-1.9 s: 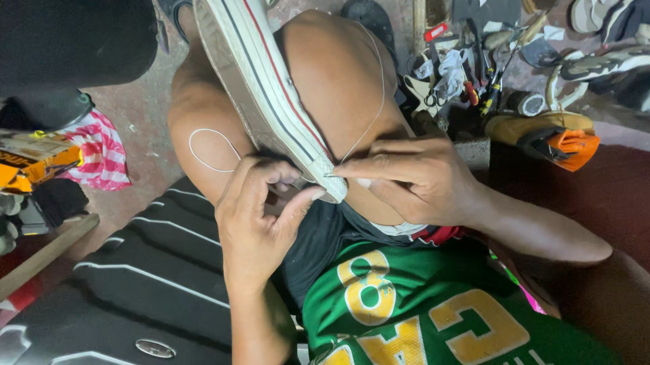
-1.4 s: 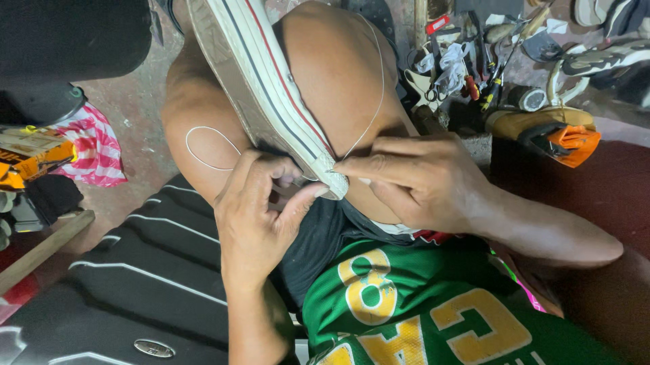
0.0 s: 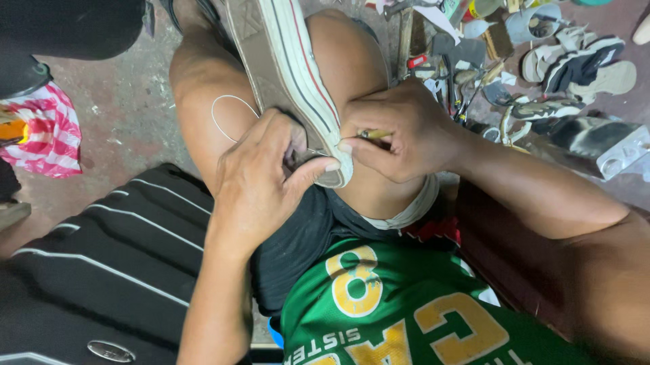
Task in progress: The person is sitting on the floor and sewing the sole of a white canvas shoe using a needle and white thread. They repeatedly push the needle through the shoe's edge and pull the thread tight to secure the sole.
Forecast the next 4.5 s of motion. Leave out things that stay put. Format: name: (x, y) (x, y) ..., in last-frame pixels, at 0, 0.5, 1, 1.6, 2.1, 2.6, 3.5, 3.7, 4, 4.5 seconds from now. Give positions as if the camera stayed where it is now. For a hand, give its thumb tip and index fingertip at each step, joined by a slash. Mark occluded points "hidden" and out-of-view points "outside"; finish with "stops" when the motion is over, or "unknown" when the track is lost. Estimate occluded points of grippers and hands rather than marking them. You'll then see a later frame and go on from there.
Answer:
white canvas shoe with striped sole: (289, 76) (292, 85) (294, 84) (289, 85) (292, 82) (279, 69) (287, 66) stops
wooden-handled sewing awl: (374, 134) (383, 146) (378, 163) (366, 161) (379, 139) (411, 129) (416, 172) (399, 171) (387, 146) (399, 166)
white thread: (232, 114) (311, 171) (316, 167) (321, 169) (323, 162) (358, 143) (370, 175) (355, 178) (360, 182) (356, 190)
left hand: (336, 165)/(294, 146) (294, 185)/(280, 183) (295, 161)/(299, 150) (313, 165)/(295, 151) (326, 165)/(310, 148) (335, 162)/(289, 133) (325, 179)/(332, 142) (366, 185)/(340, 117) (373, 186)/(314, 115) (371, 188)/(309, 111)
right hand: (347, 149)/(353, 144) (354, 150)/(358, 148) (360, 164)/(355, 152) (352, 171)/(360, 152) (355, 167)/(402, 146) (390, 143)/(437, 137) (391, 185)/(390, 177) (375, 185)/(374, 171) (380, 147)/(382, 140) (408, 169)/(396, 136)

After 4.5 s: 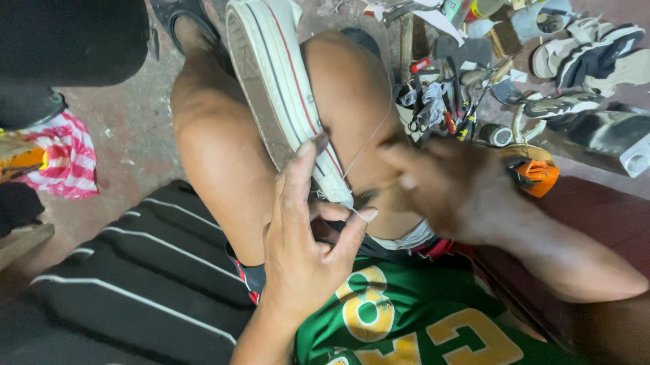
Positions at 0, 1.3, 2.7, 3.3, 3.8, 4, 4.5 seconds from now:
white canvas shoe with striped sole: (279, 93) (285, 100) (293, 107) (289, 101) (290, 99) (293, 97) (285, 101)
wooden-handled sewing awl: (401, 180) (353, 192) (366, 183) (360, 176) (351, 172) (365, 168) (375, 174)
white thread: (355, 211) (312, 191) (278, 169) (313, 194) (302, 184) (308, 189) (348, 112)
left hand: (369, 214)/(300, 145) (311, 206)/(290, 192) (266, 188)/(247, 185) (321, 202)/(299, 214) (281, 184)/(271, 206) (280, 205)/(278, 203) (324, 194)/(294, 203)
right hand: (410, 184)/(397, 150) (321, 208)/(316, 173) (329, 218)/(324, 139) (333, 211)/(321, 142) (328, 198)/(319, 140) (341, 215)/(337, 142) (368, 169)/(374, 191)

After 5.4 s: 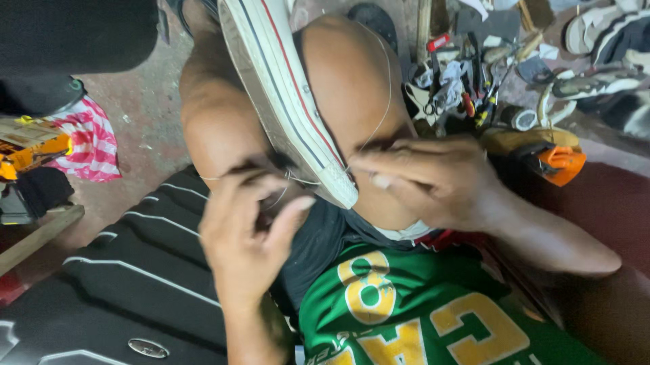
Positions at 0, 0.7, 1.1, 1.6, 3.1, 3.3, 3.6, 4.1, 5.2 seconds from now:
white canvas shoe with striped sole: (279, 99) (285, 92) (285, 95) (292, 109) (288, 88) (310, 94) (342, 103) (324, 105) (317, 104)
wooden-handled sewing awl: (391, 177) (383, 179) (376, 181) (390, 169) hidden hidden hidden (396, 170) (378, 178)
white thread: (297, 178) (383, 118) (384, 123) (214, 191) hidden (313, 152) (289, 163) (232, 189) (326, 192)
left hand: (303, 199)/(273, 184) (337, 191)/(299, 166) (336, 188)/(304, 171) (336, 195)/(303, 170) (344, 166)/(319, 119) (389, 167)/(363, 131) (364, 190)/(334, 155) (353, 197)/(320, 151) (347, 199)/(310, 155)
right hand: (379, 176)/(362, 164) (384, 180)/(350, 164) (382, 190)/(351, 166) (365, 176)/(347, 167) (349, 157)/(348, 144) (349, 157)/(349, 142) (405, 172)/(401, 156) (382, 187)/(403, 172) (354, 179)/(365, 169)

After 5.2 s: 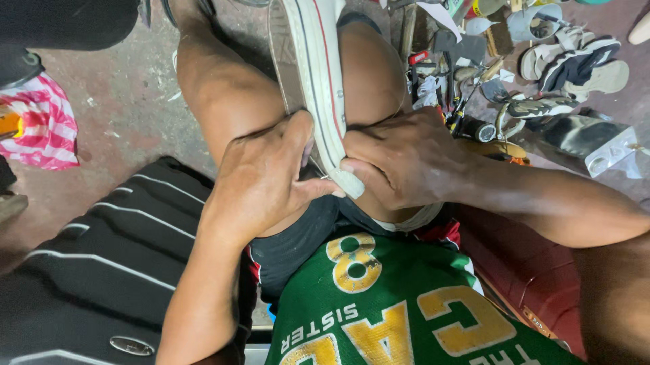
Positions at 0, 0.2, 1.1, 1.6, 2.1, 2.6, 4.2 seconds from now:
white canvas shoe with striped sole: (315, 86) (307, 90) (304, 87) (298, 87) (296, 86) (297, 76) (299, 71)
wooden-handled sewing awl: (371, 164) (387, 155) (381, 158) (365, 161) (381, 147) (425, 149) (502, 58)
white thread: (321, 176) (317, 164) (328, 170) (328, 172) (323, 165) (365, 148) (370, 134)
left hand: (342, 184)/(306, 138) (337, 183)/(294, 141) (313, 171)/(315, 162) (324, 171)/(310, 157) (355, 176)/(308, 154) (365, 171)/(341, 145) (367, 188)/(328, 102)
right hand: (348, 165)/(358, 156) (363, 156)/(371, 150) (370, 163)/(356, 152) (350, 171)/(366, 157) (362, 165)/(390, 144) (388, 154)/(430, 144) (511, 27)/(518, 6)

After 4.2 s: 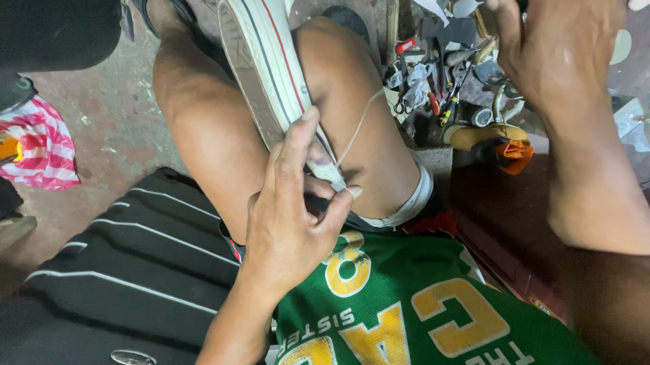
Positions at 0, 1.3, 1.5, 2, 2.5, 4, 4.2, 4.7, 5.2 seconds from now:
white canvas shoe with striped sole: (272, 81) (280, 96) (278, 89) (278, 84) (271, 97) (284, 93) (285, 90) (277, 93) (277, 92)
wooden-handled sewing awl: (487, 49) (350, 163) (346, 161) (339, 163) (380, 164) hidden hidden (490, 16) (373, 168)
white thread: (353, 137) (296, 180) (286, 181) (256, 183) (290, 176) (284, 186) (278, 190) (348, 120) (294, 160)
left hand: (352, 192)/(303, 111) (274, 196)/(269, 198) (254, 198)/(260, 198) (200, 190)/(183, 221) (304, 183)/(276, 165) (318, 180)/(277, 190) (316, 180)/(275, 192) (306, 181)/(271, 171) (332, 184)/(286, 174)
right hand: (494, 16)/outside (318, 185)/(308, 148) (310, 185)/(303, 148) (304, 178)/(302, 147) (360, 205)/(346, 121) (344, 147)/(354, 161) (337, 141)/(352, 155) (459, 77)/(454, 78) (369, 169)/(342, 155)

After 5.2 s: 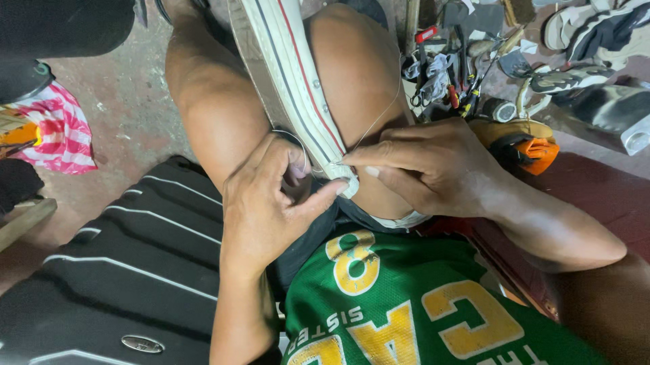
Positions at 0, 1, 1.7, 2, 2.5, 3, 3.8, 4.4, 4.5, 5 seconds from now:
white canvas shoe with striped sole: (287, 86) (286, 91) (284, 96) (281, 100) (291, 105) (286, 96) (298, 94) (293, 94) (293, 93) (290, 84)
wooden-handled sewing awl: (384, 168) (383, 165) (382, 156) (375, 145) (376, 129) (386, 144) (376, 157) (362, 158) (360, 151) (397, 135)
white thread: (303, 157) (308, 169) (304, 170) (302, 171) (266, 168) (314, 173) (313, 167) (321, 167) (324, 163) (352, 145)
left hand: (341, 183)/(294, 172) (341, 188)/(306, 157) (332, 188)/(304, 156) (335, 188)/(302, 155) (215, 171)/(205, 194) (315, 185)/(292, 178) (297, 166)/(303, 160) (310, 169)/(296, 152) (311, 168)/(297, 151) (339, 165)/(292, 148)
right hand: (380, 169)/(352, 154) (381, 162)/(351, 159) (357, 160)/(344, 157) (346, 159)/(356, 152) (347, 149)/(360, 142) (363, 155)/(351, 148) (364, 157)/(350, 151) (338, 170)/(360, 158) (340, 166)/(371, 154) (372, 144)/(410, 131)

